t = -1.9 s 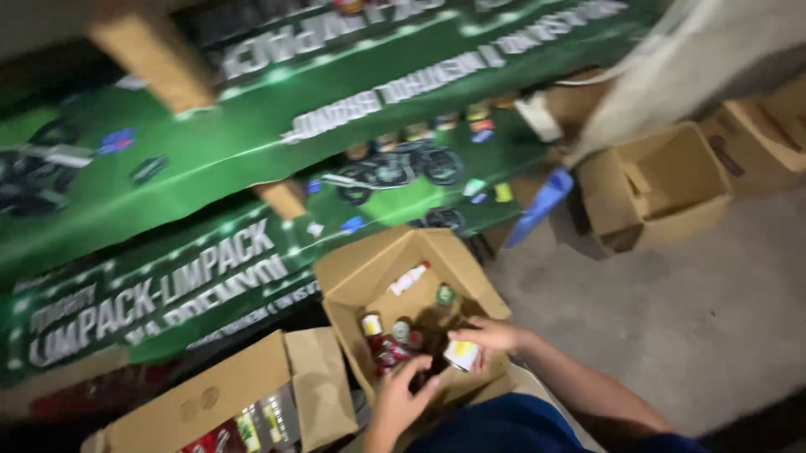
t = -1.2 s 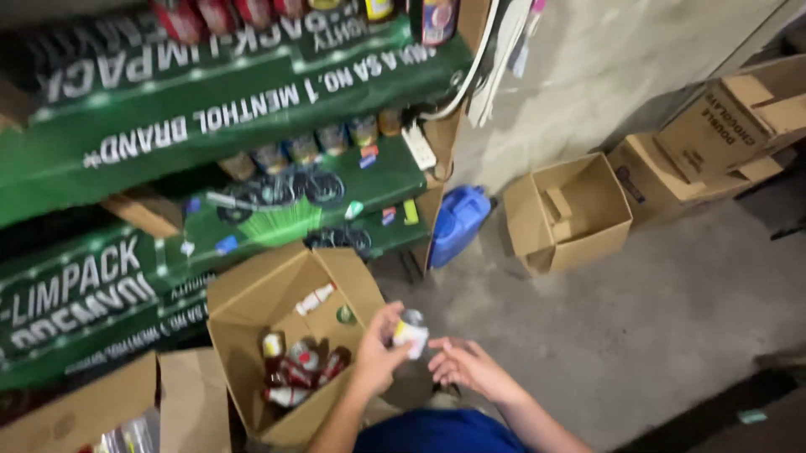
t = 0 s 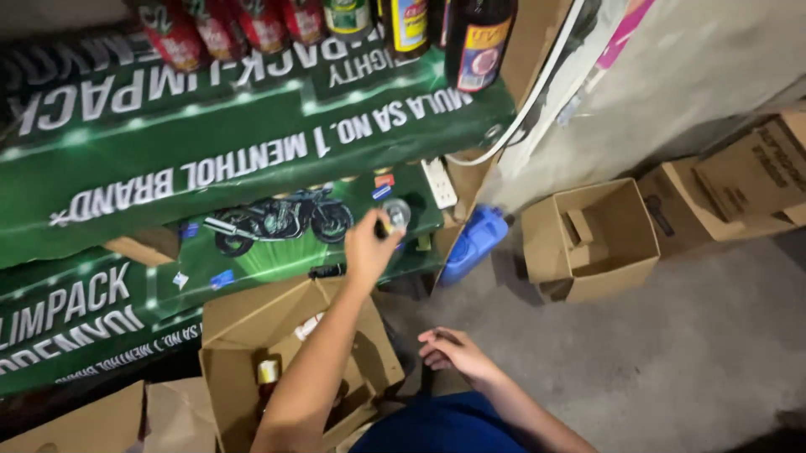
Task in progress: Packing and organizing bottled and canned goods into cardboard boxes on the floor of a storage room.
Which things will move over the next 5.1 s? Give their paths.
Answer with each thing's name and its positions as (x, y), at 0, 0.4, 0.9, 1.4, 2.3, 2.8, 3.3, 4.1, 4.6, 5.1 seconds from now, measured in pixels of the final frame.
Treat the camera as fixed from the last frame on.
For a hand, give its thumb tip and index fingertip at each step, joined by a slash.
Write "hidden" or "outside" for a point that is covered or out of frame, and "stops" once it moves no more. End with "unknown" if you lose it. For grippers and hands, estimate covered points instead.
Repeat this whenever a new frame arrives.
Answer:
yellow and white can: (394, 216) (408, 182) (416, 178) (418, 175) (407, 152) stops
yellow and white can: (268, 370) (268, 370) (268, 370) (268, 370) (268, 370) (263, 357) (257, 345) (351, 279) (401, 262) (419, 190)
left hand: (400, 228)/(382, 222) (417, 187)/(403, 181) (419, 180)/(407, 166) (420, 187)/(405, 174) outside outside outside (365, 302)/(342, 245) (396, 269)/(393, 231) (429, 200)/(420, 184)
right hand: (431, 337)/(420, 337) (484, 315)/(472, 315) (489, 314)/(477, 314) (486, 316)/(473, 317) (327, 380)/(343, 392) (267, 359)/(268, 346) (247, 363)/(268, 334) (385, 290)/(383, 270) (428, 256)/(420, 240) (477, 273)/(464, 253)

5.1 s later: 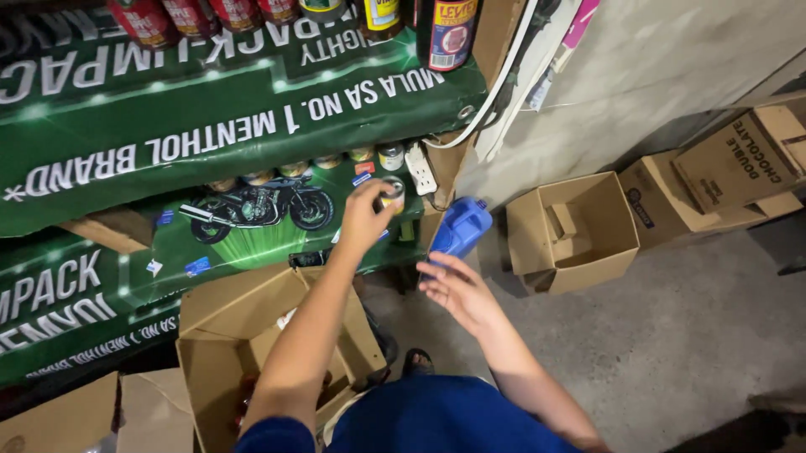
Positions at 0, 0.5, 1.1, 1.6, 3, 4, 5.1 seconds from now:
yellow and white can: (390, 195) (396, 173) (403, 164) (408, 173) (390, 169) stops
left hand: (400, 205)/(392, 189) (411, 187)/(383, 156) (405, 184)/(379, 143) (425, 135)/(419, 107) (341, 402)/(317, 376) (273, 440)/(272, 416) (262, 440)/(268, 417)
right hand: (444, 274)/(433, 256) (479, 287)/(465, 271) (484, 281)/(468, 268) (473, 281)/(456, 271) (347, 344)/(336, 344) (286, 396)/(277, 391) (275, 387)/(266, 386)

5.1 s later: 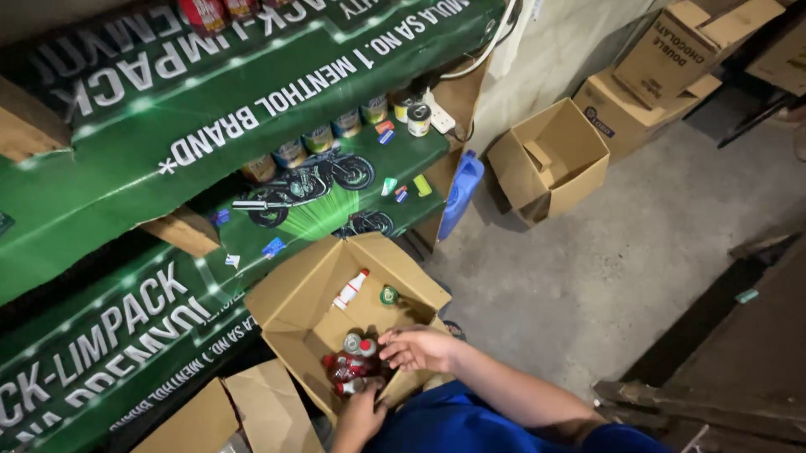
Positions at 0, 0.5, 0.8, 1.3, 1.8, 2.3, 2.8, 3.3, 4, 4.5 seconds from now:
orange-labelled can with silver lid: (353, 344) (353, 344) (353, 344) (353, 344) (353, 344) (353, 344) (355, 340) (357, 337) (420, 306) (447, 155)
left hand: (386, 402)/(382, 381) (384, 404)/(376, 386) (378, 386)/(372, 396) (362, 391)/(363, 396) (370, 401)/(364, 408) (356, 432)/(347, 424) outside (355, 445)/(345, 429) (428, 321)/(411, 294) (442, 176)/(430, 147)
right hand: (392, 338)/(381, 343) (394, 338)/(381, 342) (394, 339)/(382, 343) (391, 338)/(379, 344) (394, 345)/(382, 352) (368, 321)/(364, 318) (351, 373)/(351, 363) (351, 352)/(350, 333) (426, 307)/(426, 313) (443, 173)/(441, 158)

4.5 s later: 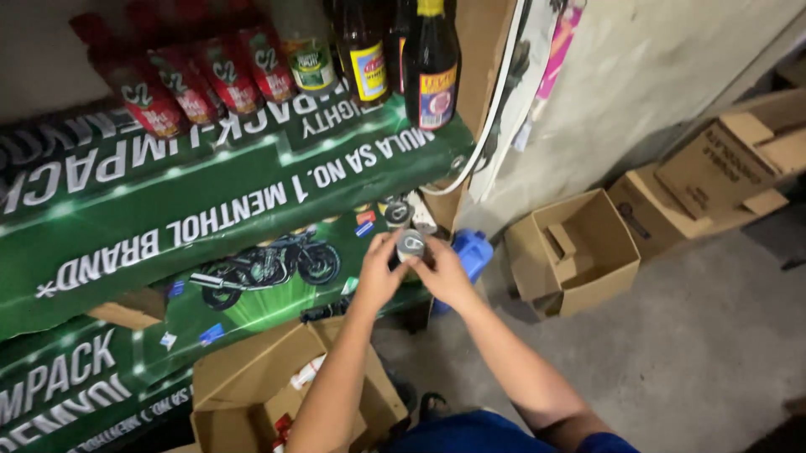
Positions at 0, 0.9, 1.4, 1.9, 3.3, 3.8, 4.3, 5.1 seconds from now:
orange-labelled can with silver lid: (411, 247) (413, 220) stops
left hand: (410, 262)/(401, 229) (425, 229)/(387, 200) (380, 197)/(378, 187) (379, 196)/(377, 188) (339, 431)/(326, 412) outside (305, 451)/(304, 449) (314, 415)/(300, 419)
right hand: (410, 260)/(414, 242) (457, 265)/(459, 240) (512, 381)/(500, 366) (494, 347)/(494, 345) (395, 352)/(405, 355) (330, 415)/(334, 409) (334, 421)/(344, 409) (329, 431)/(345, 422)

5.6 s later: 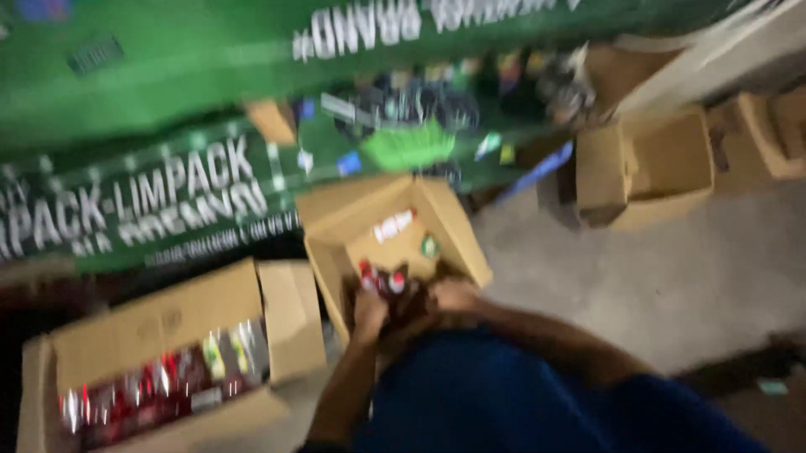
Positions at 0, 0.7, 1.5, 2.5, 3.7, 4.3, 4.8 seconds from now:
green and yellow can: (429, 247) (427, 257) (418, 253) (439, 285) (394, 298) (450, 283) hidden
left hand: (380, 291)/(381, 294) (365, 342)/(363, 334) (343, 353)/(341, 344) (433, 313)/(427, 274) (403, 328)/(381, 282) (419, 302)/(412, 282) (415, 314)/(411, 299)
right hand: (428, 310)/(437, 304) (424, 282)/(430, 278) (420, 272)/(410, 265) (447, 286)/(443, 255) (396, 315)/(395, 272) (447, 301)/(449, 284) (441, 281)/(439, 275)

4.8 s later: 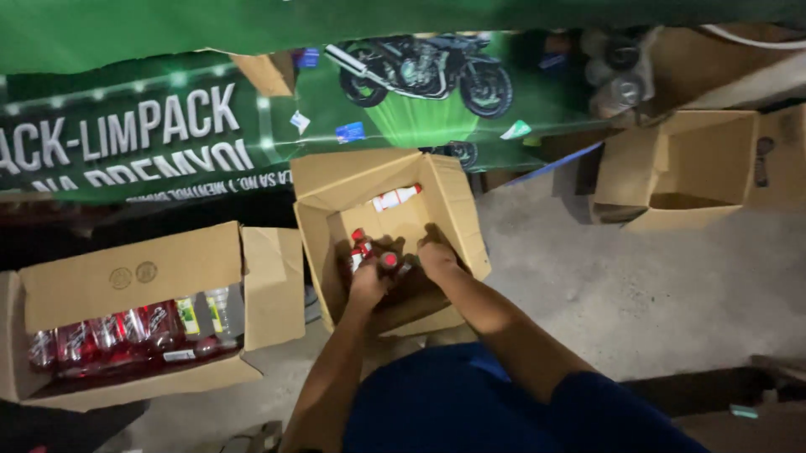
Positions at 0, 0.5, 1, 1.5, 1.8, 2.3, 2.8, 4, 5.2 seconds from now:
red C2 tea bottle: (361, 247) (371, 255) (383, 264) (318, 275) (345, 350) (308, 364) (356, 312) (408, 313) (416, 296)
red C2 tea bottle: hidden hidden hidden hidden (403, 284) (392, 284) (463, 227) outside hidden
left hand: (389, 282)/(388, 266) (380, 262)/(374, 247) (388, 254)/(388, 247) (287, 241)/(296, 225) (338, 314)/(348, 318) (296, 339)/(323, 347) (347, 285)/(371, 295) (432, 324)/(424, 284) (427, 297)/(421, 270)
right hand: (425, 251)/(424, 244) (438, 270)/(439, 261) (418, 285)/(421, 270) (403, 290)/(401, 280) (401, 282)/(393, 275) (400, 287)/(402, 276) (485, 255)/(479, 213) (680, 55)/outside outside

